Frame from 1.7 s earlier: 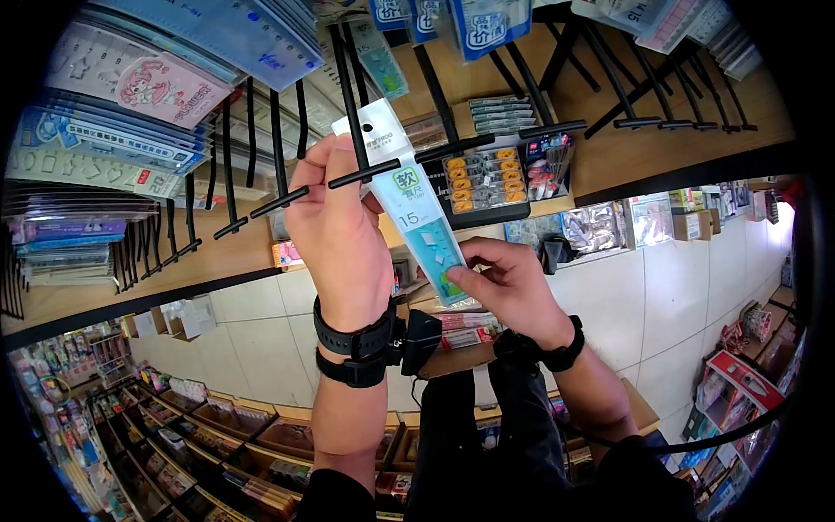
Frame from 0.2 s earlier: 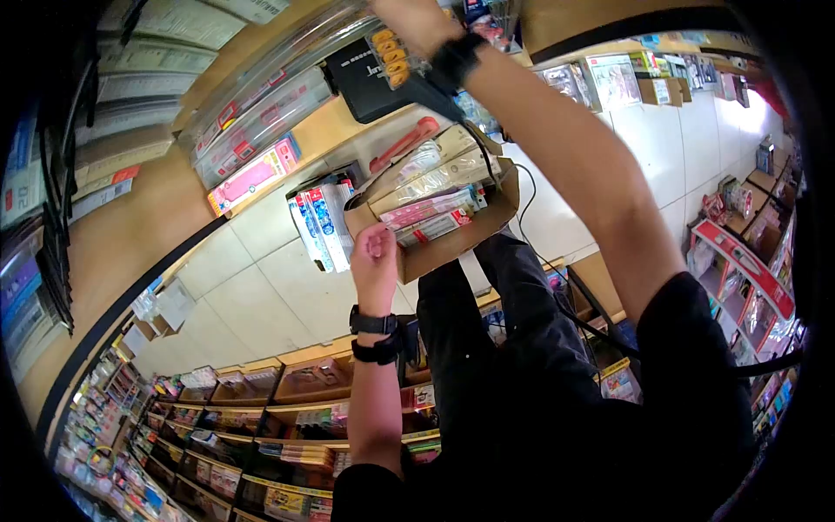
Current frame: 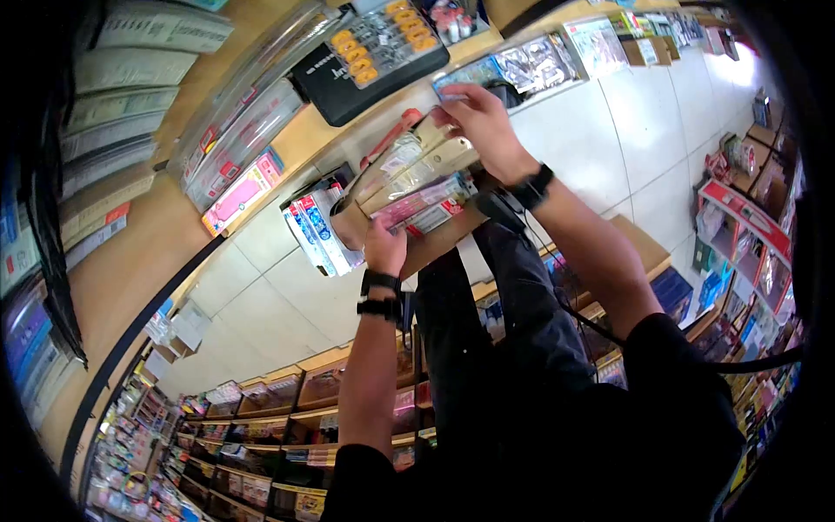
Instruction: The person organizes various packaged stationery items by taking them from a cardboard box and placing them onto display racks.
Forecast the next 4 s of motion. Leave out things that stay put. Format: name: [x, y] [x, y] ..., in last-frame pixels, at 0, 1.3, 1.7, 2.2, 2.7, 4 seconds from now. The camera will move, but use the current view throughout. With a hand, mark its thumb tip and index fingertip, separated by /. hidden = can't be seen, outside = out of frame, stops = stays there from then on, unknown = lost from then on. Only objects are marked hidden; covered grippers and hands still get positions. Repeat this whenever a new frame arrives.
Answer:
bunch of pink ruler packs: [415, 204] [422, 221] [464, 234] [477, 241] [499, 235] [502, 218]
bunch of light blue ruler packs: [399, 154] [399, 154] [399, 154] [399, 154] [400, 153] [425, 206]
left hand: [398, 224]/[387, 212] [429, 220]/[425, 208] [479, 229]/[482, 217] [477, 225]/[485, 220] [399, 174]/[390, 149] [428, 202]/[427, 187]
right hand: [445, 95]/[439, 91] [521, 240]/[512, 228] [491, 278]/[481, 281] [492, 274]/[480, 269] [504, 261]/[496, 256] [509, 252]/[501, 245]

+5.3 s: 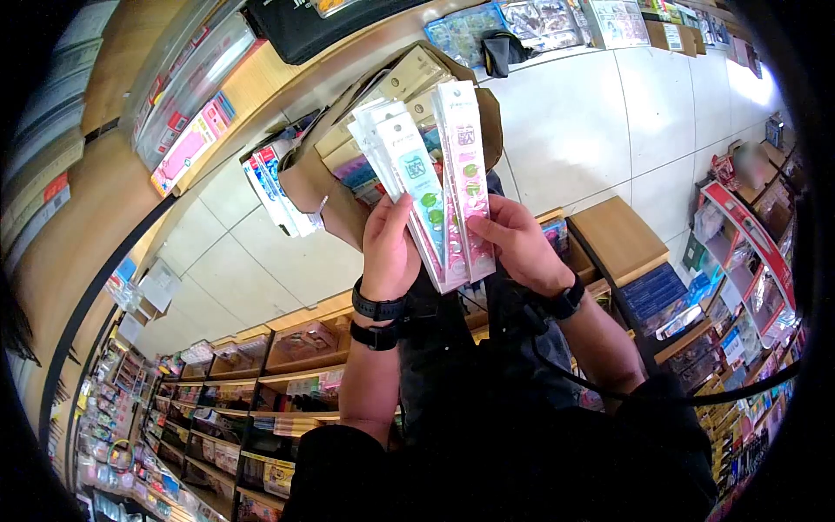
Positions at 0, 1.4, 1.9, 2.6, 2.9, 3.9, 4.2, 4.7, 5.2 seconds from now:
bunch of pink ruler packs: [467, 180] [431, 147] [415, 170] [428, 174] [434, 173] [448, 166] [450, 169] [456, 171] [462, 165]
bunch of light blue ruler packs: [412, 193] [350, 206] [355, 187] [372, 178] [380, 181] [366, 197] [359, 191] [362, 191] [369, 164]
left hand: [406, 192]/[421, 172] [355, 201]/[357, 187] [377, 188]/[371, 170] [385, 187]/[388, 171] [397, 192]/[397, 172] [388, 191]/[390, 173] [361, 189]/[381, 169] [377, 197]/[379, 182] [392, 154]/[389, 161]
right hand: [470, 214]/[459, 209] [434, 176]/[426, 169] [424, 201]/[413, 190] [439, 202]/[427, 192] [443, 199]/[432, 185] [461, 193]/[446, 177] [463, 197]/[447, 182] [468, 193]/[452, 181] [475, 190]/[466, 176]

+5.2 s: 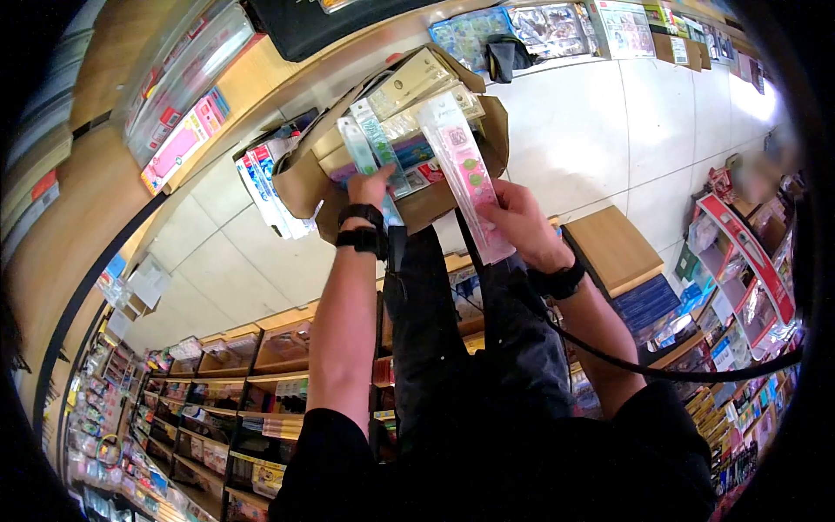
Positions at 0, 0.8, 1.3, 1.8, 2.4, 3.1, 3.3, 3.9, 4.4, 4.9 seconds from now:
bunch of pink ruler packs: [467, 177] [422, 173] [408, 161] [402, 150] [388, 158] stops
bunch of light blue ruler packs: [368, 170] [329, 270] [290, 276] [297, 255] [356, 220] [377, 210] [388, 220] [452, 224] [465, 219] [464, 206]
small teal ruler pack: hidden hidden hidden hidden hidden hidden hidden [370, 91] [387, 134] [379, 205]
left hand: [391, 160]/[388, 167] [349, 288]/[352, 276] [315, 301]/[319, 286] [322, 274]/[323, 252] [344, 214]/[362, 205] [363, 208]/[373, 201] [360, 208]/[382, 209] [381, 124]/[371, 104] [380, 158]/[382, 128] [368, 217]/[369, 207]
right hand: [479, 204]/[469, 189] [410, 183]/[406, 176] [390, 183]/[397, 174] [387, 155]/[384, 160] [374, 208]/[361, 202] [405, 198]/[389, 190] [404, 207]/[389, 198] [461, 211]/[450, 197] [469, 213]/[458, 199] [475, 200]/[463, 186]

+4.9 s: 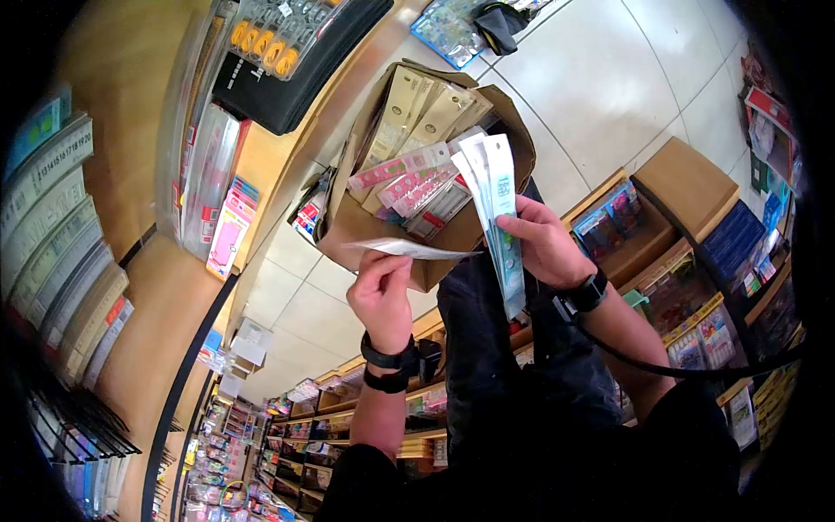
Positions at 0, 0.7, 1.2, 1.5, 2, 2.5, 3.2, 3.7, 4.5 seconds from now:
bunch of light blue ruler packs: [496, 222] [426, 281] [288, 356] [237, 443] [130, 396] [60, 368] hidden hidden hidden
small teal ruler pack: [410, 249] [389, 271] hidden hidden hidden hidden hidden hidden hidden
left hand: [404, 264]/[401, 256] [413, 269]/[414, 227] [234, 360]/[236, 352] [228, 416]/[230, 402] [189, 454]/[169, 389] [34, 387]/[25, 344] unknown
right hand: [504, 212]/[489, 200] [441, 284]/[428, 258] [491, 184]/[461, 190] [350, 191]/[303, 254] [250, 375]/[237, 356] [157, 347]/[142, 310] [85, 347]/[71, 300] [80, 348]/[53, 296] [72, 348]/[49, 290]

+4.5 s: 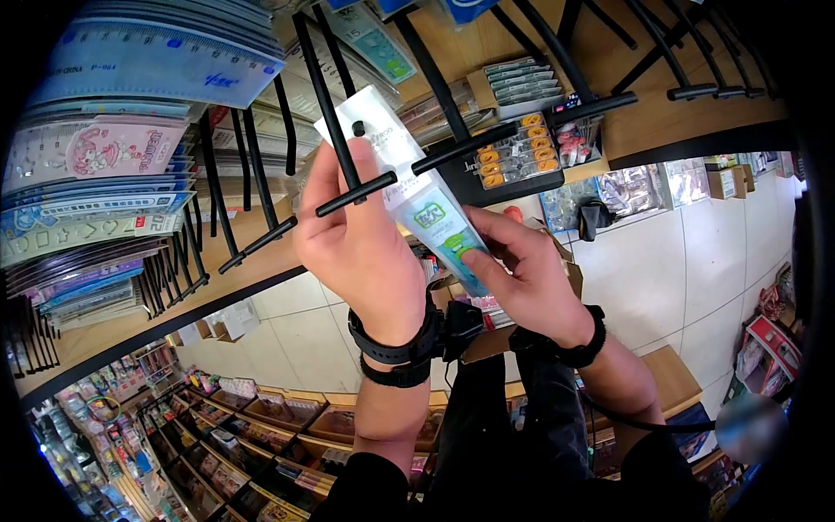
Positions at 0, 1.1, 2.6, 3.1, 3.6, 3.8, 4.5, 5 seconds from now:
bunch of light blue ruler packs: [415, 193] [389, 84] [379, 53] stops
blue ruler pack with green dots: hidden hidden [434, 145] [496, 272] [421, 215] [425, 207] [395, 91] hidden
left hand: [356, 143]/[361, 133] [387, 307]/[379, 285] [452, 167]/[444, 171] [485, 319]/[484, 314] [456, 289]/[451, 278] [459, 282]/[460, 273] [418, 232]/[403, 209] [457, 337]/[450, 324]
right hand: [474, 253]/[460, 210] [410, 78]/[409, 70] [639, 356]/[639, 350] [514, 256]/[510, 221] [401, 199]/[408, 195] [402, 182]/[410, 186] [413, 97]/[421, 97] [469, 126]/[473, 126]

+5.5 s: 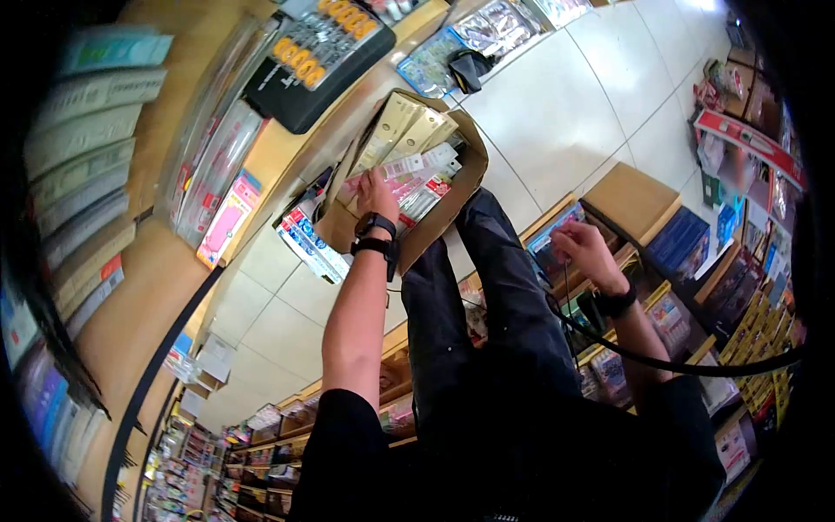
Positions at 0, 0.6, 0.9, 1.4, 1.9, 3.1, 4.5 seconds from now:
bunch of pink ruler packs: [407, 174] [416, 171] [417, 178] [415, 180] [422, 184] [418, 265] hidden
left hand: [386, 182]/[377, 166] [415, 179]/[404, 161] [415, 192]/[410, 165] [409, 192]/[405, 168] [411, 192]/[412, 172] [440, 248]/[419, 235] unknown
right hand: [554, 231]/[551, 236] [548, 258]/[543, 257] [551, 258]/[547, 257] [544, 256]/[540, 255] [537, 256]/[533, 254] [476, 305]/[457, 272] unknown

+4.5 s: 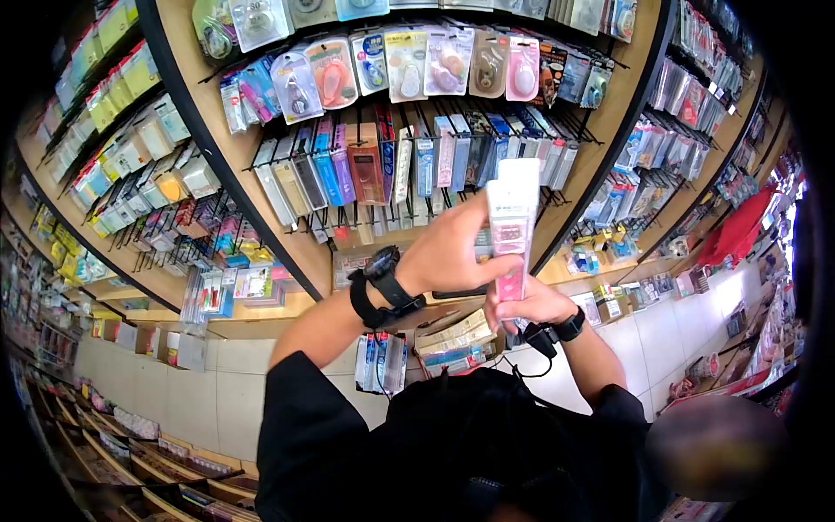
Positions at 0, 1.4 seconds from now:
bunch of pink ruler packs: [513, 235] [406, 287]
left hand: [515, 257]/[516, 194] [387, 255]/[394, 231]
right hand: [498, 308]/[494, 304] [457, 335]/[439, 320]

